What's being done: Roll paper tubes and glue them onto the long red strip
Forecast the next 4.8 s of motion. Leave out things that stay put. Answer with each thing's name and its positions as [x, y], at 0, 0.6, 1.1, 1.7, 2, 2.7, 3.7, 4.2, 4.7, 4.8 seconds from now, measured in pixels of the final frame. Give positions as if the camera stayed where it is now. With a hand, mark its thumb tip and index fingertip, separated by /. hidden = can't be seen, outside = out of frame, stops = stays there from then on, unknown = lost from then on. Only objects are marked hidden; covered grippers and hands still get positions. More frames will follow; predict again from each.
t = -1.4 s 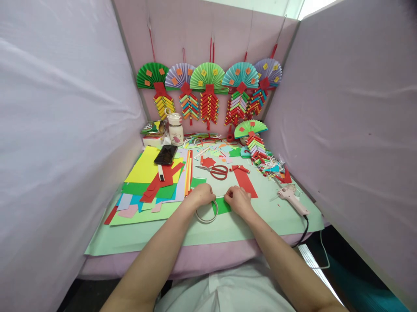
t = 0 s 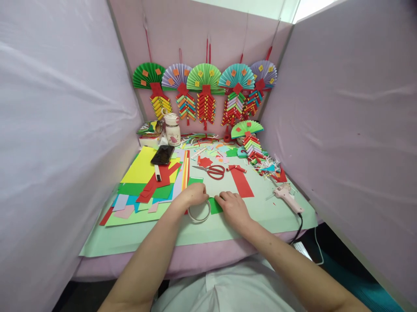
thin roll of double-sided tape: [199, 210] [197, 210] [197, 212] [197, 211] [197, 211] [198, 210] [205, 208] [200, 194] stops
red-handled scissors: [211, 171] [211, 171] [207, 170] [232, 198] [232, 209] [228, 208] [230, 209] [232, 184] [213, 172] [214, 171]
left hand: [206, 196]/[204, 198] [204, 199]/[203, 204] [201, 201]/[201, 204] [201, 201]/[201, 206] [202, 200]/[202, 204] [205, 199]/[202, 204] [216, 193]/[214, 196] [210, 181]/[207, 183] stops
right hand: [221, 204]/[215, 199] [220, 205]/[211, 199] [218, 171]/[215, 171] [237, 203]/[239, 204] [238, 216]/[237, 208] [232, 212]/[234, 211] [234, 213]/[233, 210] [235, 189]/[234, 184] [222, 182]/[216, 177] [220, 199]/[213, 196]

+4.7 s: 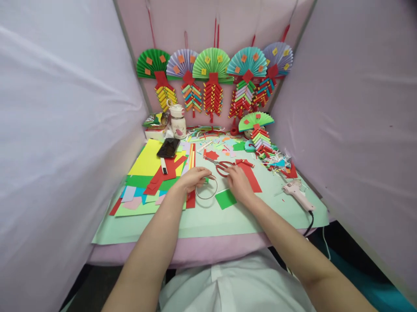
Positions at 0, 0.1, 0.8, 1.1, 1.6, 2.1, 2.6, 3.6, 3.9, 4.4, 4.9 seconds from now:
thin roll of double-sided tape: [207, 186] [207, 187] [207, 186] [210, 199] [216, 205] [211, 210] [211, 211] [212, 212] [212, 211] [212, 212] [205, 212]
small green paper square: [225, 199] [222, 201] [221, 196] [222, 191] stops
left hand: [214, 173]/[211, 176] [214, 173]/[211, 175] [215, 173]/[211, 176] [222, 185]/[219, 186] [227, 192]/[225, 193] [220, 195]/[214, 200] [219, 197]/[216, 201] [219, 199]/[217, 201] [219, 199]/[217, 201] [220, 198]/[216, 200] [215, 199]/[211, 202]
right hand: [229, 176]/[223, 171] [226, 193]/[219, 190] [229, 196]/[222, 192] [231, 193]/[226, 192] [230, 191]/[231, 195] [232, 192]/[232, 196] [232, 193]/[232, 196] [232, 194]/[232, 196] [234, 194]/[235, 195] [231, 203]/[224, 200] [230, 207]/[225, 202]

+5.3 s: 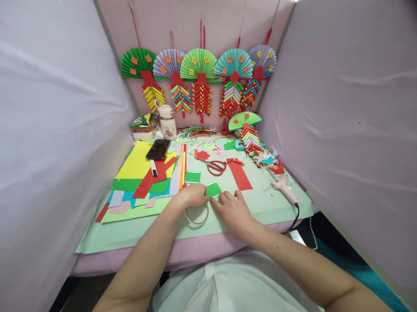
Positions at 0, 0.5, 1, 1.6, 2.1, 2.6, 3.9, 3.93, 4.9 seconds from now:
thin roll of double-sided tape: [197, 212] [197, 212] [198, 214] [197, 212] [197, 211] [197, 211] [201, 198] [201, 197] [194, 177]
red-handled scissors: [211, 165] [211, 165] [219, 176] [233, 212] [232, 209] [230, 208] [243, 194] [244, 190] [218, 166]
left hand: [205, 198]/[203, 200] [204, 200]/[203, 201] [204, 199]/[203, 202] [204, 199]/[203, 202] [204, 197]/[202, 201] [205, 197]/[203, 200] [211, 186]/[209, 187] [210, 184]/[209, 185] [193, 167]/[195, 166]
right hand: [220, 206]/[212, 199] [221, 173]/[218, 172] [226, 181]/[228, 182] [241, 223]/[238, 209] [236, 212]/[234, 204] [236, 212]/[233, 206] [252, 203]/[244, 196] [250, 198]/[244, 193] [212, 190]/[214, 185]

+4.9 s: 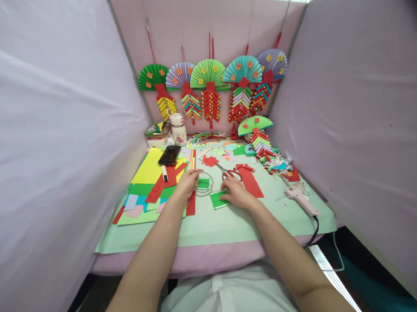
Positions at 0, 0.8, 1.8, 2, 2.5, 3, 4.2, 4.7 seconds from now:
red-handled scissors: [227, 172] [227, 172] [219, 177] [218, 178] [218, 177] [218, 179] [219, 179] [222, 176]
small green paper square: [220, 199] [220, 192] [204, 180] [204, 181] [205, 181] stops
left hand: [202, 173]/[204, 172] [222, 185]/[221, 189] [200, 170]/[200, 171] [201, 171]/[201, 172] [202, 171]/[202, 172] stops
right hand: [221, 197]/[223, 191] [223, 183]/[221, 184] [219, 184]/[221, 175] [219, 182]/[219, 176] [219, 183]/[220, 176] [219, 182]/[220, 176] [219, 183]/[220, 179] [225, 180]/[225, 174]

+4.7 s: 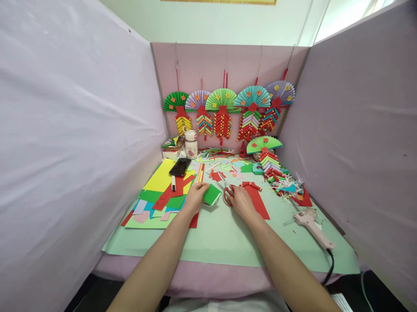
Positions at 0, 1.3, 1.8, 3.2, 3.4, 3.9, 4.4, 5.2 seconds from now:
thin roll of double-sided tape: [208, 200] hidden [210, 198] [220, 197] [220, 198] [222, 201] [217, 201] [214, 230]
small green paper square: [212, 195] [218, 199] [224, 216] [227, 221] stops
left hand: [211, 184]/[210, 186] [220, 194]/[221, 193] [212, 195]/[209, 195] [215, 189]/[215, 188] [219, 192]/[220, 187] [225, 198]/[227, 199] [223, 197]/[224, 198] [225, 217]/[223, 221]
right hand: [230, 196]/[231, 189] [221, 197]/[221, 194] [227, 207]/[228, 209] [229, 195]/[228, 195] [228, 197]/[227, 197] [229, 198]/[226, 199] [230, 196]/[228, 196] [234, 216]/[234, 223]

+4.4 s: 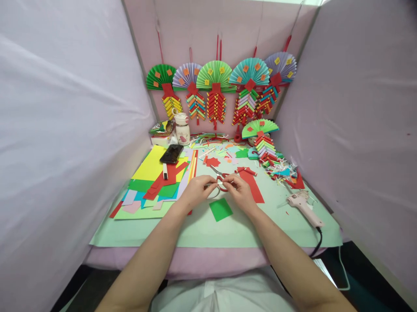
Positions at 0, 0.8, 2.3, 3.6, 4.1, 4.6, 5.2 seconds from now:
thin roll of double-sided tape: [212, 188] [209, 217] [204, 223] [203, 221] [197, 221] [198, 225] [198, 227]
left hand: [218, 185]/[219, 185] [220, 204]/[218, 207] [213, 208]/[208, 215] [214, 208]/[207, 215] [211, 205]/[204, 215] [207, 209]/[208, 210] [206, 209]/[208, 210]
right hand: [225, 182]/[223, 183] [229, 202]/[229, 209] [230, 200]/[231, 206] [226, 211]/[222, 211] [226, 213]/[222, 212] [224, 216]/[217, 209] [224, 182]/[226, 178]

